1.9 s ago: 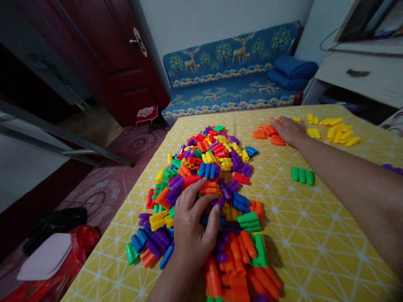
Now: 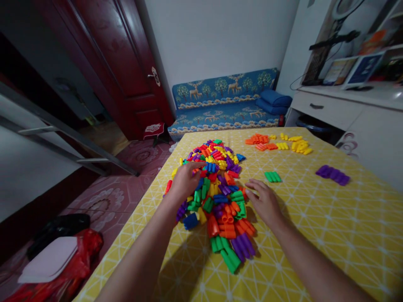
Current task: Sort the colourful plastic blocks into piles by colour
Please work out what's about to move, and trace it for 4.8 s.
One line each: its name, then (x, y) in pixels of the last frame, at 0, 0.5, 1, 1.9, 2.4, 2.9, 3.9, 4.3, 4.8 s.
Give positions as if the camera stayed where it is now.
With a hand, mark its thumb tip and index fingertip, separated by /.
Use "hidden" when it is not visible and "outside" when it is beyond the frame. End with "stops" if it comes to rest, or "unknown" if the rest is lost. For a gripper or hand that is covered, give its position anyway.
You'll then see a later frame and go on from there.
green plastic block: hidden (186, 165) (187, 159) (223, 179) (242, 195) (238, 194) (278, 173) stops
left hand: (198, 173)/(207, 165) (186, 171)/(193, 161) (185, 162)/(187, 158) (217, 181)/(217, 183) (227, 190)/(228, 188) (226, 193)/(231, 176) (190, 179)/(187, 164) (185, 182)/(184, 171) (178, 177)/(177, 172)
right hand: (247, 189)/(245, 186) (248, 190)/(243, 188) (247, 189)/(243, 188) (243, 183)/(241, 173) (236, 195)/(235, 184) (230, 199)/(231, 183) (280, 174)/(280, 166) (284, 174)/(279, 170) (268, 178)/(261, 173)

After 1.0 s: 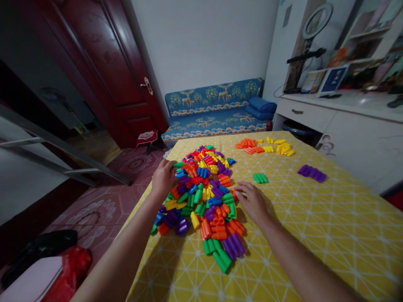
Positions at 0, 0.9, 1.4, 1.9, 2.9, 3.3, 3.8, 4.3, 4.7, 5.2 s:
green plastic block: (178, 164) (210, 181) (224, 194) (221, 194) (260, 174) stops
green plastic block: hidden hidden hidden hidden hidden (173, 183) (167, 182) (171, 191) (173, 193) (171, 189)
left hand: (177, 167)/(179, 164) (207, 184)/(208, 186) (217, 192)/(218, 190) (215, 194)/(220, 179) (182, 183)/(179, 170) (178, 187)/(177, 176) (170, 183)/(170, 177) (176, 194)/(175, 184) (176, 199)/(177, 184) (175, 193)/(176, 181)
right hand: (237, 191)/(234, 190) (231, 185)/(230, 175) (225, 196)/(224, 186) (219, 200)/(220, 185) (266, 174)/(266, 168) (269, 175)/(265, 171) (254, 179)/(249, 175) stops

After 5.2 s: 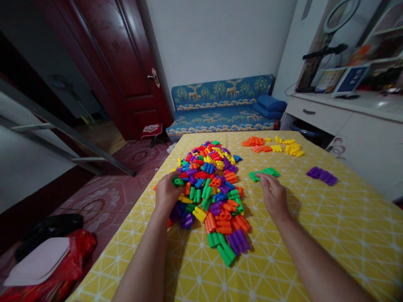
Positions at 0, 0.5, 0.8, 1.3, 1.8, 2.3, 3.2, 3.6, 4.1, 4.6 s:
green plastic block: (178, 181) (219, 188) (231, 192) (273, 175) (275, 172) (278, 168) stops
bunch of green plastic blocks: hidden (202, 186) (214, 192) (208, 189) (210, 189) (208, 186) (228, 196) (237, 194) (276, 178) (276, 184)
left hand: (180, 186)/(182, 174) (218, 188)/(213, 175) (230, 194)/(226, 184) (223, 189)/(219, 182) (224, 191)/(219, 183) (217, 184)/(215, 177) (238, 209)/(232, 179) (241, 215)/(234, 180) (216, 188)/(218, 177) (223, 198)/(228, 186)
right hand: (262, 177)/(255, 175) (231, 199)/(230, 182) (227, 199)/(227, 184) (266, 176)/(270, 172) (250, 175)/(263, 165) (251, 170)/(256, 160) (225, 202)/(222, 185) (231, 196)/(235, 180) (274, 176)/(285, 169) (272, 174)/(272, 166)

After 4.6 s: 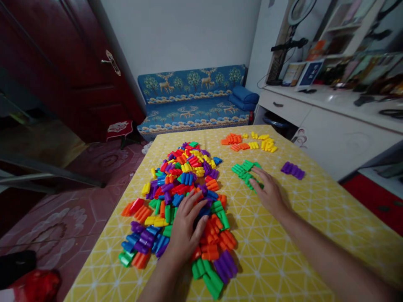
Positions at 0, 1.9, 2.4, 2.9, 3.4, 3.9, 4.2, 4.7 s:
red plastic block: (135, 206) (135, 206) (135, 206) (135, 206) (135, 206) (135, 206) (141, 201) (200, 205)
orange plastic block: (143, 214) (143, 214) (143, 214) (143, 214) (143, 214) (157, 215) (168, 215) (193, 216)
bunch of green plastic blocks: (256, 181) (262, 190) stops
right hand: (252, 177)/(252, 167) (237, 149)/(238, 144) (228, 152)/(229, 143) (235, 147)/(232, 137) (231, 195)/(226, 189) (230, 194)/(226, 193) (227, 196)/(224, 196) (226, 205)/(222, 192)

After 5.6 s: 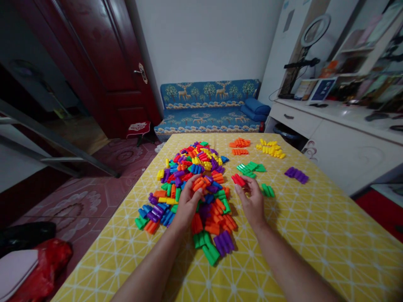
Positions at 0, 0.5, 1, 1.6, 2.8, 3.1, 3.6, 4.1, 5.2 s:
red plastic block: (239, 180) (249, 190) (320, 207) (327, 209) stops
orange plastic block: (200, 184) (203, 185) (204, 185) (204, 186) (216, 198) (216, 199) (217, 198) (217, 199) (243, 192)
bunch of green plastic blocks: (268, 190) (268, 190) (268, 190) (251, 182) (255, 183) stops
left hand: (203, 188)/(201, 176) (207, 189)/(201, 177) (209, 190)/(203, 177) (209, 191)/(204, 178) (216, 204)/(217, 184) (216, 204)/(218, 185) (217, 203)/(219, 186) (216, 203)/(219, 186) (195, 188)/(193, 175)
right hand: (236, 184)/(239, 179) (251, 193)/(250, 185) (305, 205)/(303, 195) (247, 184)/(257, 172) (221, 204)/(213, 190) (221, 204)/(213, 190) (221, 205)/(213, 191) (221, 205)/(214, 190) (240, 193)/(240, 185)

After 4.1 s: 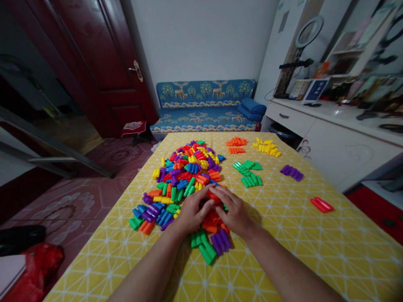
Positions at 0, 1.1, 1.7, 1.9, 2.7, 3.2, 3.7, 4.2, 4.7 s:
orange plastic block: (214, 197) (239, 189) (239, 189) (239, 188) (236, 189) (246, 148) hidden hidden hidden
green plastic block: hidden hidden (191, 187) (191, 187) (190, 183) (190, 184) (191, 183) (193, 184) (233, 174)
left hand: (213, 201)/(216, 185) (192, 186)/(189, 173) (185, 183)/(187, 181) (184, 182)/(187, 178) (191, 186)/(191, 176) (191, 186)/(192, 177) (191, 185)/(192, 179) (190, 186)/(191, 180) (184, 183)/(187, 175)
right hand: (218, 203)/(210, 188) (236, 191)/(236, 183) (236, 190)/(236, 182) (236, 190)/(237, 182) (233, 191)/(234, 183) (240, 148)/(245, 140) (222, 190)/(222, 183) (198, 187)/(192, 176) (235, 176)/(236, 170)

